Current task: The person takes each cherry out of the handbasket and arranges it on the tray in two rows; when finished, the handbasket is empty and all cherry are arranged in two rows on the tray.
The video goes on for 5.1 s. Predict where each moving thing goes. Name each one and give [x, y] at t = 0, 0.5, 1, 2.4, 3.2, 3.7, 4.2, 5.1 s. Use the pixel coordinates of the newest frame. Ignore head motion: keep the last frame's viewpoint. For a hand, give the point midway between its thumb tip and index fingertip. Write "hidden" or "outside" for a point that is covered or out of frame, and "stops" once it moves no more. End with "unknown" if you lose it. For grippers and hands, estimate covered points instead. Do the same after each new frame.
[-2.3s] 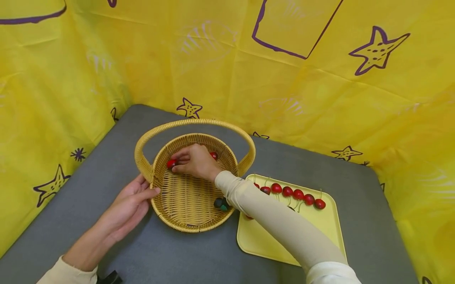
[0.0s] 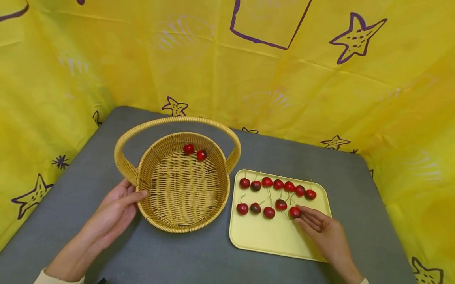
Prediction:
red cherry: [201, 155] [201, 155] [201, 155] [183, 166] [172, 172] [178, 185] [284, 194] [305, 213]
right hand: [296, 216] [298, 212] [225, 174] [180, 164] [165, 172] [171, 184] [281, 195] [301, 215]

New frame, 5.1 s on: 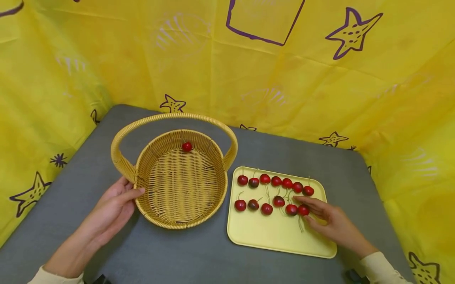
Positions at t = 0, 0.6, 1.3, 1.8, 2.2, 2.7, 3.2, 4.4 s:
red cherry: [186, 147] [186, 147] [186, 147] [186, 147] [181, 152] [179, 184] [179, 186] [303, 187]
right hand: [299, 211] [298, 206] [190, 160] [178, 147] [180, 152] [171, 169] [170, 187] [298, 188]

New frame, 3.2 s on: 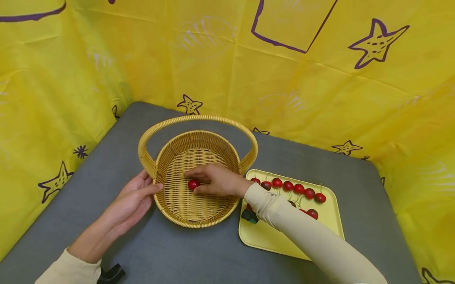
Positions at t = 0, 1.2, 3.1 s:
red cherry: [193, 185] [319, 192] hidden
right hand: [186, 185] [314, 194] unknown

